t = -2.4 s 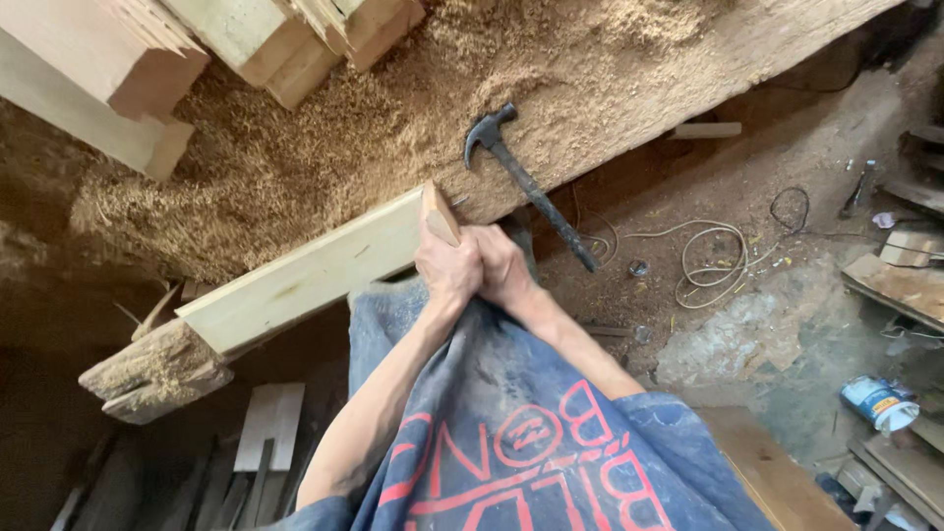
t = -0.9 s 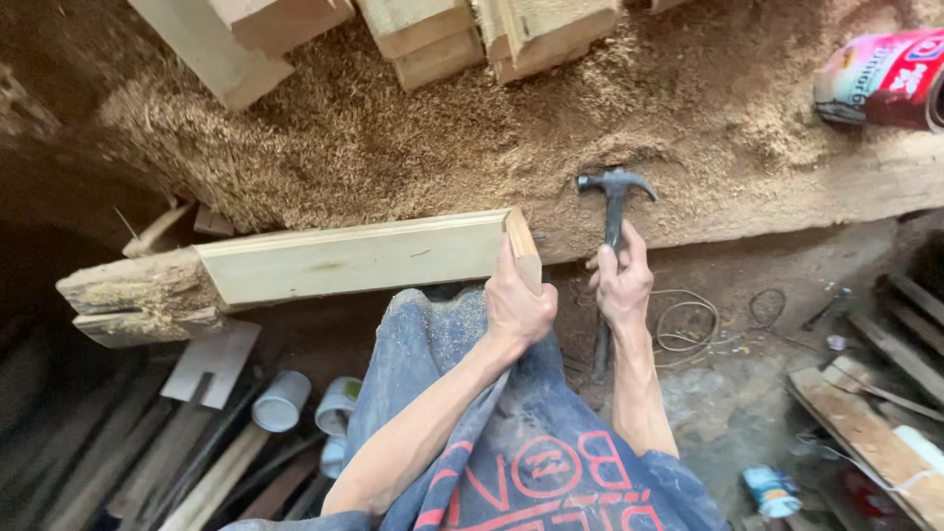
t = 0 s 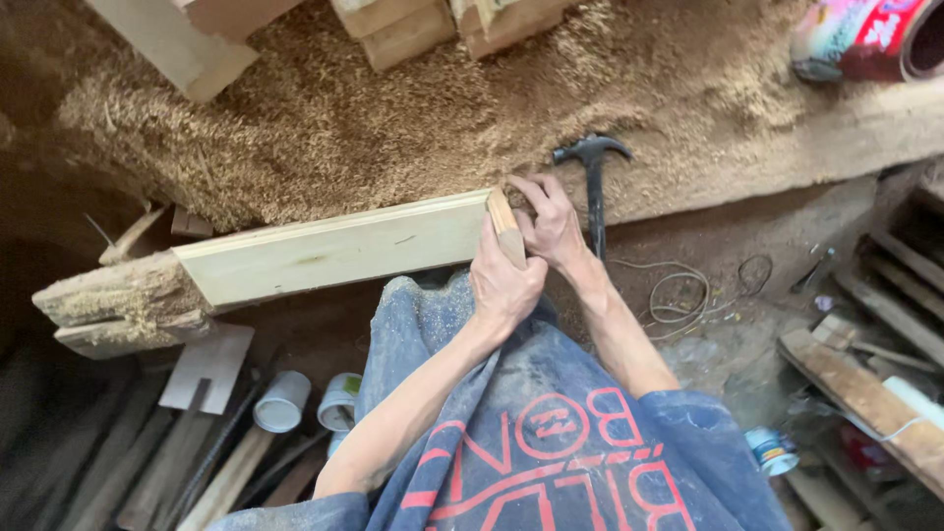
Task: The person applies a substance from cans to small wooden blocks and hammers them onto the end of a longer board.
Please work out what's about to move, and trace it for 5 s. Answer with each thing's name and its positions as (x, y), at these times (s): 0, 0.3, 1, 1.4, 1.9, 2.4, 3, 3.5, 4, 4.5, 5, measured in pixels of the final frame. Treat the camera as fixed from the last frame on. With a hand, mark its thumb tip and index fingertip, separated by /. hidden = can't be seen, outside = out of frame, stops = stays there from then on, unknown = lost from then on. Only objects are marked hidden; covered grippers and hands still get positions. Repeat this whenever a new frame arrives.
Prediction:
claw hammer: (594, 199) (594, 199) (594, 199) (594, 199) (593, 242) (647, 257) (654, 265) (560, 248) (571, 256) (567, 255) (555, 251)
long pale wooden board: (332, 246) (332, 246) (332, 246) (332, 246) (332, 246) (332, 246) (332, 246) (332, 246) (354, 259) (351, 259) (370, 268)
short reddish wooden block: (504, 224) (513, 225) (532, 239) (537, 237) (539, 231) (540, 231) (537, 234) (535, 245) (535, 248) (536, 253) (521, 253)
left hand: (534, 253)/(484, 206) (538, 251)/(481, 201) (540, 256)/(507, 202) (542, 252)/(515, 202) (544, 251)/(518, 199) (547, 250)/(520, 199) (544, 253)/(514, 201) (520, 252)/(515, 200) (518, 240)/(536, 174) (519, 244)/(546, 198) (503, 230)/(527, 214)
right hand: (517, 211)/(514, 182) (528, 261)/(534, 244) (534, 258)/(542, 248) (593, 246)/(605, 237) (600, 257)/(599, 235) (661, 255)/(658, 235) (655, 262)/(671, 240) (531, 278)/(555, 247) stops

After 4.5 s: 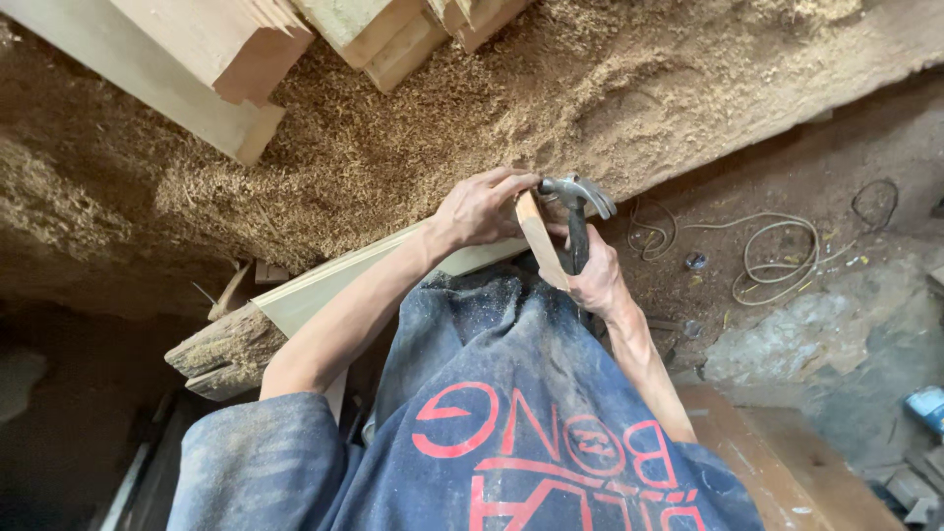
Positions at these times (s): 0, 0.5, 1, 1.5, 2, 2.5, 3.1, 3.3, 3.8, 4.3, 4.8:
claw hammer: (577, 232) (571, 230) (609, 246) (596, 249) (621, 258) (667, 240) (721, 224) (597, 274) (726, 249) (655, 248) (804, 250)
long pale wooden board: (369, 277) (399, 283) (379, 276) (379, 281) (388, 283) (383, 285) (377, 285) (369, 290) (333, 299) (330, 293) (334, 289)
short reddish wooden block: (540, 236) (524, 239) (513, 235) (507, 241) (507, 248) (506, 247) (497, 244) (493, 245) (490, 250) (491, 245) (489, 240)
left hand: (522, 230)/(537, 177) (501, 219)/(522, 198) (490, 215)/(519, 197) (485, 216)/(511, 198) (476, 223)/(508, 201) (471, 220)/(505, 199) (463, 223)/(493, 199) (466, 217)/(492, 194) (483, 276)/(470, 202) (485, 267)/(471, 201) (487, 251)/(475, 193)
right hand: (539, 267)/(555, 228) (543, 267)/(555, 232) (613, 240)/(613, 217) (604, 241)/(596, 222) (630, 243)/(624, 221) (678, 224)/(676, 206) (700, 214)/(702, 202) (603, 243)/(595, 224) (727, 240)/(729, 228) (677, 237)/(676, 222) (825, 247)/(834, 227)

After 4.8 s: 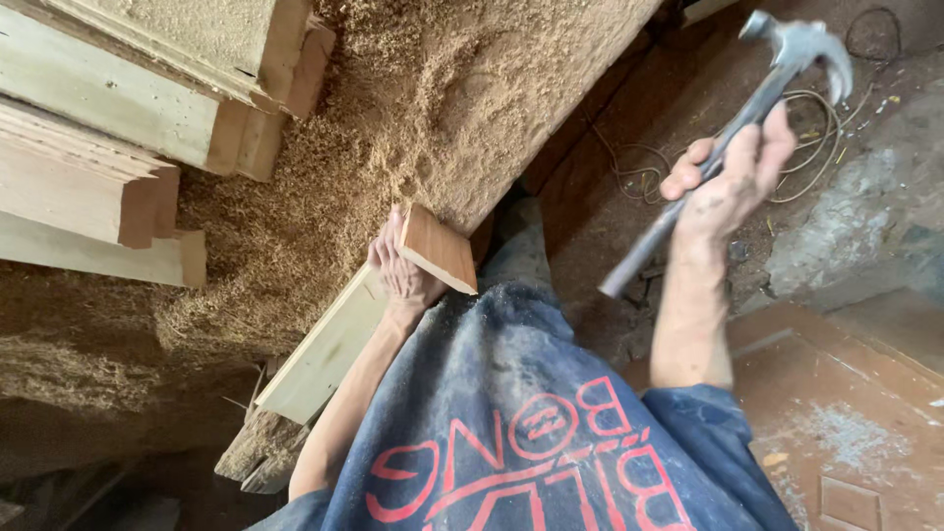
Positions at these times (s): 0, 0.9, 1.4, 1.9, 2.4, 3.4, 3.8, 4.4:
claw hammer: (726, 145) (678, 160) (560, 212) (517, 261) (516, 237) (537, 240) (552, 222) (516, 232)
long pale wooden board: (333, 336) (339, 334) (339, 329) (340, 328) (353, 318) (382, 233) (381, 232) (369, 246)
short reddish wooden block: (438, 248) (443, 253) (441, 250) (442, 248) (434, 245) (452, 216) (446, 215) (434, 217)
left hand: (446, 257)/(401, 212) (434, 246)/(403, 212) (430, 241)/(401, 208) (431, 237)/(403, 204) (449, 237)/(407, 199) (458, 235)/(398, 191) (455, 235)/(394, 189) (448, 239)/(386, 194)
right hand: (744, 133)/(753, 106) (648, 156)/(655, 140) (521, 235)/(522, 216) (506, 245)/(502, 221) (519, 215)/(517, 193) (541, 206)/(531, 184) (550, 193)/(549, 179) (518, 199)/(511, 173)

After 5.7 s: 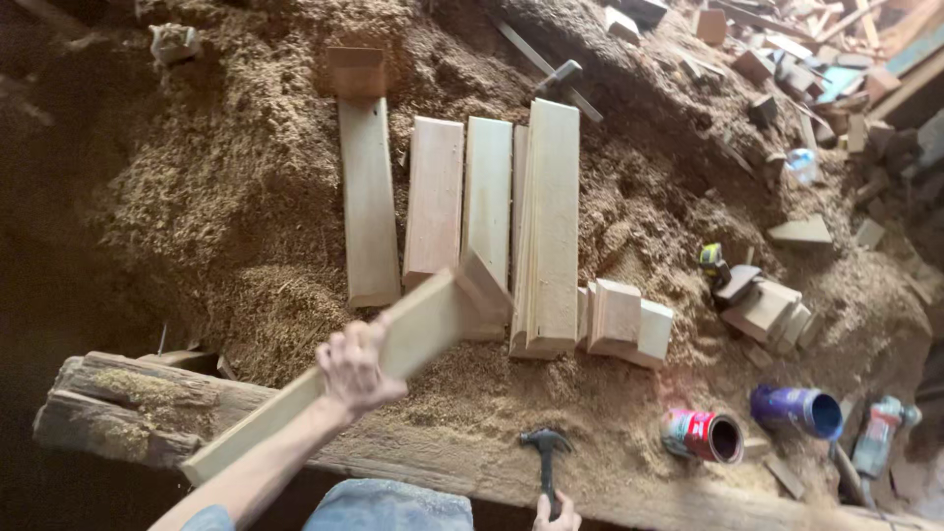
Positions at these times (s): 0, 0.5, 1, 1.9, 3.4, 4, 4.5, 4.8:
claw hammer: (547, 479) (536, 477) (552, 517) stops
long pale wooden board: (339, 376) (359, 191) (364, 318) stops
short reddish wooden block: (484, 285) (360, 84) (356, 115) (356, 115) (356, 115) (356, 115) hidden hidden
long pale wooden board: (488, 199) (488, 199) (488, 199) (433, 363) (343, 492) (343, 486) (313, 467) (313, 467)
short pale wooden block: (653, 330) (653, 330) (653, 330) (653, 330) (653, 330) (654, 342) (582, 473) (473, 498)
left hand: (398, 373)/(379, 320) (389, 203)/(339, 175) (364, 271)/(346, 261) (410, 445)/(388, 406) outside/(465, 464) outside/(471, 461) (520, 516)/(498, 471) (474, 504)/(462, 480)
right hand: (545, 485)/(561, 481) (540, 474)/(560, 474) (472, 325)/(495, 295) (475, 513)/(482, 438) (598, 350)/(637, 356) (666, 368)/(679, 375) (585, 511)/(603, 511) (587, 524)/(592, 521)

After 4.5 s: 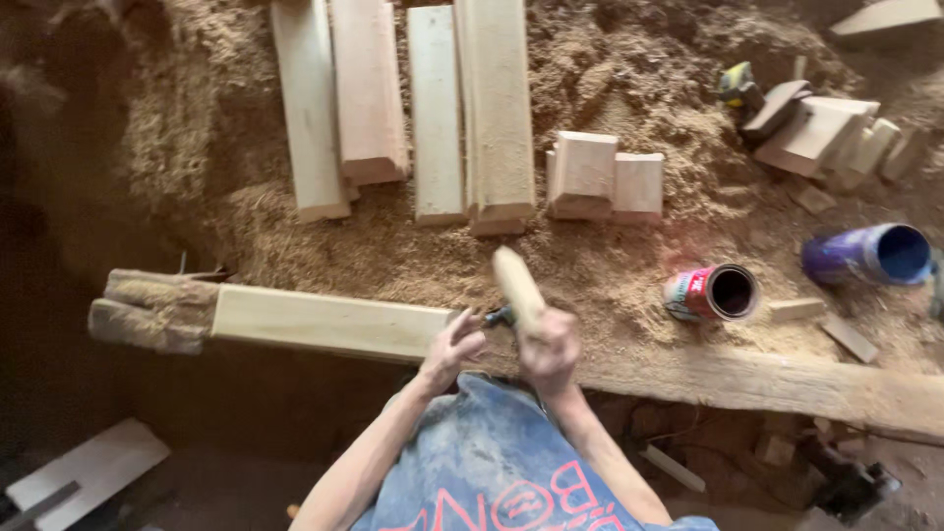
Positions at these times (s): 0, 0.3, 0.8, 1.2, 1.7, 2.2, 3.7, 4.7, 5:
claw hammer: (504, 320) (504, 320) (504, 320) (504, 320) (504, 320) (504, 320) (511, 345) (458, 367) (444, 362)
short pale wooden block: (519, 289) (444, 331) (417, 335) (423, 336) (416, 326) (411, 327) (398, 326) (394, 322) (388, 318)
left hand: (480, 339)/(469, 309) (441, 333)/(437, 319) (423, 344)/(394, 303) (417, 374)/(411, 311) (423, 361)/(393, 323) (418, 362)/(396, 327) (404, 324)/(408, 316) (410, 313)/(413, 307) (410, 317)/(414, 310)
right hand: (524, 323)/(537, 319) (526, 333)/(530, 329) (747, 275)/(758, 276) (689, 304)/(698, 301) (711, 303)/(716, 301) (720, 314)/(721, 314) (497, 353)/(513, 337) (449, 370)/(450, 367) (437, 364)/(445, 356)

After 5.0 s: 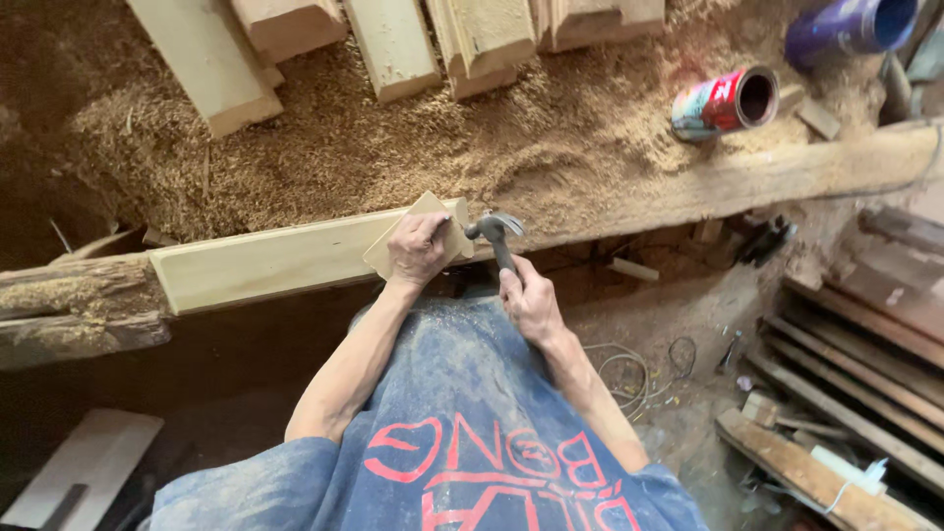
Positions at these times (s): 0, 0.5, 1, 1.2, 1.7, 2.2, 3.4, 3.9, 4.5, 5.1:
claw hammer: (506, 265) (497, 249) (500, 253) (503, 265) (501, 271) (489, 277) (538, 220) (544, 245) stops
long pale wooden board: (307, 258) (307, 258) (307, 258) (307, 258) (307, 258) (307, 258) (307, 258) (307, 258) (345, 260) (283, 289)
short pale wooden block: (417, 233) (410, 233) (408, 239) (433, 239) (418, 236) (416, 242) (423, 243) (482, 262) (520, 276) (460, 267)
left hand: (442, 224)/(446, 215) (442, 217)/(445, 212) (453, 233)/(432, 207) (442, 242)/(419, 206) (460, 254)/(457, 215) (455, 240)/(454, 230) (465, 243)/(434, 191) (426, 230)/(427, 191) (405, 285)/(436, 228) (435, 265)/(457, 216)
right hand: (504, 272)/(502, 257) (494, 260)/(500, 232) (497, 264)/(502, 240) (500, 276)/(504, 255) (494, 282)/(499, 260) (488, 286)/(493, 264) (514, 243)/(527, 216) (470, 271)/(486, 261) (488, 282)/(524, 269) (464, 286)/(480, 273)

